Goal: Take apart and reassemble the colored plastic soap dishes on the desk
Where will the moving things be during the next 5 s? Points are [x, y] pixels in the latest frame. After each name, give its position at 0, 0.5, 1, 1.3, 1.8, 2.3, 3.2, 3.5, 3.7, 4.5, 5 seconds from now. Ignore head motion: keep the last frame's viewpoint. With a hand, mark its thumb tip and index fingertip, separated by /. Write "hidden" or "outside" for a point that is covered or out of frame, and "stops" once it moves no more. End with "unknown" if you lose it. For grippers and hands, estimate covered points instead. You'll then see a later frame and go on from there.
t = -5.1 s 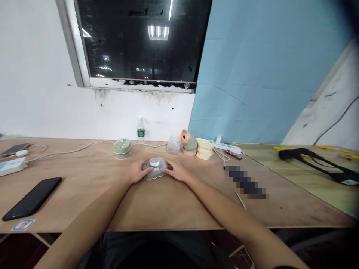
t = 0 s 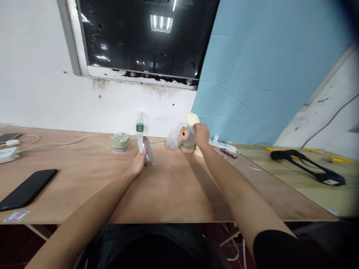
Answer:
gray soap dish shell: [146, 149] [146, 150] [148, 150] [148, 143] [177, 130] stops
cream soap dish tray: [193, 120] [201, 138] stops
green soap dish shell: [121, 140] [121, 140] [121, 140] [121, 140] [121, 140] [121, 140] [126, 140] [155, 159] [157, 161] [144, 154] [145, 153]
clear soap dish lid: [120, 137] [120, 137] [120, 137] [120, 137] [120, 137] [122, 136] [127, 135] [158, 154] [161, 157] [162, 159] [165, 157]
cream soap dish tray: [121, 146] [121, 146] [121, 146] [121, 146] [121, 146] [123, 146] [127, 146] [157, 165] [159, 168] [146, 158] [147, 158]
left hand: [144, 148]/[147, 149] [144, 150]/[148, 151] [145, 148]/[149, 149] [142, 146]/[147, 146] [145, 149]/[148, 147] [134, 146]/[129, 137] [130, 148]/[123, 138] [154, 168]/[154, 153] [156, 171]/[157, 153] [145, 157]/[140, 151] [146, 157]/[140, 150]
right hand: [195, 129]/[193, 128] [206, 142]/[203, 141] [164, 159]/[160, 154] [160, 152]/[155, 152] [181, 134]/[180, 134] [172, 153]/[169, 151] [164, 164]/[162, 160] [167, 157]/[167, 151] [166, 157]/[164, 155] [165, 166]/[166, 163] [166, 164]/[167, 163]

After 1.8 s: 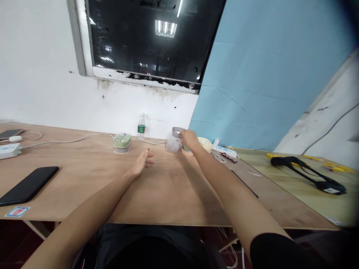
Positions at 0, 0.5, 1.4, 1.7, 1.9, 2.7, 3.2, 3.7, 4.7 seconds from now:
green soap dish shell: [122, 140] [123, 139] [127, 140] [156, 160] [158, 162] [145, 154] [146, 154] [145, 154] [154, 151]
clear soap dish lid: [122, 137] [125, 136] [129, 135] [159, 155] [162, 158] [163, 161] [166, 159] [161, 152] hidden
cream soap dish tray: [122, 146] [125, 146] [128, 146] [157, 166] [159, 169] [146, 159] [148, 158] [147, 159] [154, 157]
left hand: [147, 149]/[149, 148] [136, 146]/[131, 137] [131, 148]/[125, 138] [155, 169]/[155, 154] [156, 172]/[158, 154] [146, 158]/[141, 151] [147, 157]/[142, 150] [147, 157]/[142, 151] [146, 151]/[146, 156]
right hand: [183, 136]/[181, 136] [173, 154]/[170, 153] [164, 165]/[162, 161] [168, 158]/[167, 152] [166, 159]/[165, 156] [165, 167]/[167, 164] [167, 165]/[167, 165] [166, 157]/[163, 154] [167, 154]/[166, 155]

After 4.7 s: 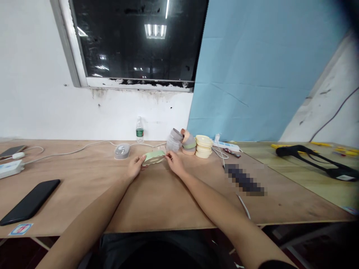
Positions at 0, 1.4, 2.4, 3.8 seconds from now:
green soap dish shell: [154, 155] [155, 154] [164, 163] [178, 159]
cream soap dish tray: [154, 161] [156, 162] [192, 162] [192, 160]
left hand: [145, 155]/[146, 160] [144, 154]/[146, 163] [155, 155]/[159, 162] [135, 159]/[129, 153]
right hand: [167, 157]/[166, 157] [170, 160]/[169, 159] [191, 156]/[191, 154] [193, 163]/[191, 159]

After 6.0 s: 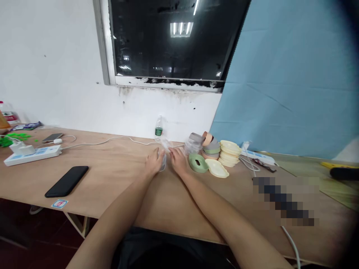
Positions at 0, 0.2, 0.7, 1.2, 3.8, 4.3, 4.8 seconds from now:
gray soap dish shell: [162, 161] [161, 159] [160, 159] [161, 158] hidden [159, 151] [172, 153]
clear soap dish lid: [167, 146] [177, 150] [176, 151] [178, 149] stops
cream soap dish tray: hidden hidden hidden hidden [217, 164] [218, 166] [225, 167]
left hand: [163, 152]/[161, 150] [167, 161]/[160, 156] [167, 163]/[160, 159] [168, 165]/[160, 159] unknown
right hand: [171, 153]/[167, 149] [175, 152]/[176, 148] [175, 155]/[176, 151] [177, 155]/[174, 153] [221, 172]/[218, 173] [217, 170]/[222, 173] [189, 175]/[188, 166]

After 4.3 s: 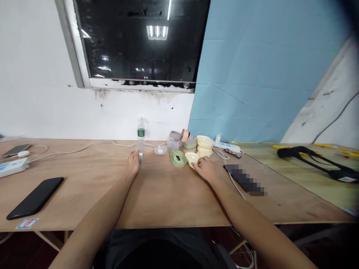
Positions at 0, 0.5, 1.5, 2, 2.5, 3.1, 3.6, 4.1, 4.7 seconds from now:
gray soap dish shell: [140, 151] [152, 152] [176, 154] stops
left hand: [136, 149]/[142, 155] [152, 155]/[154, 153] [160, 172]/[155, 165] [159, 173]/[154, 165] [159, 173]/[155, 165] [159, 173]/[154, 165] [140, 157]/[137, 157] [142, 161]/[139, 161] [145, 163]/[141, 162]
right hand: [193, 162]/[198, 164] [168, 170]/[167, 162] [179, 161]/[177, 159] [179, 159]/[183, 162] [177, 160]/[181, 160] [177, 160]/[180, 156] [194, 152]/[193, 155] [191, 154]/[190, 158] [188, 155]/[188, 159]

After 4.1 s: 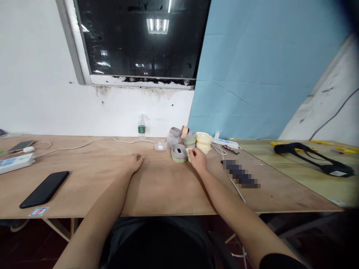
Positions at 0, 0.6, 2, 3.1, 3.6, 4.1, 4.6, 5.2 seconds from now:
gray soap dish shell: [179, 152] [179, 152] [179, 152] [160, 158] [160, 170] [144, 157] [149, 156] [146, 154]
cream soap dish tray: [190, 155] [191, 152] [192, 156] [194, 155] [191, 154] [188, 150] [153, 173] [152, 174]
left hand: [143, 157]/[141, 157] [146, 159]/[142, 158] [148, 162]/[144, 159] [151, 154]/[151, 152] [153, 162]/[152, 164] [134, 152]/[134, 154] [156, 156]/[154, 155] [149, 158]/[141, 148]
right hand: [190, 150]/[190, 154] [187, 151]/[188, 155] [194, 153]/[192, 151] [172, 159]/[172, 158] [189, 161]/[191, 157] [193, 147]/[193, 148] [165, 167]/[168, 168] [162, 171]/[160, 169]

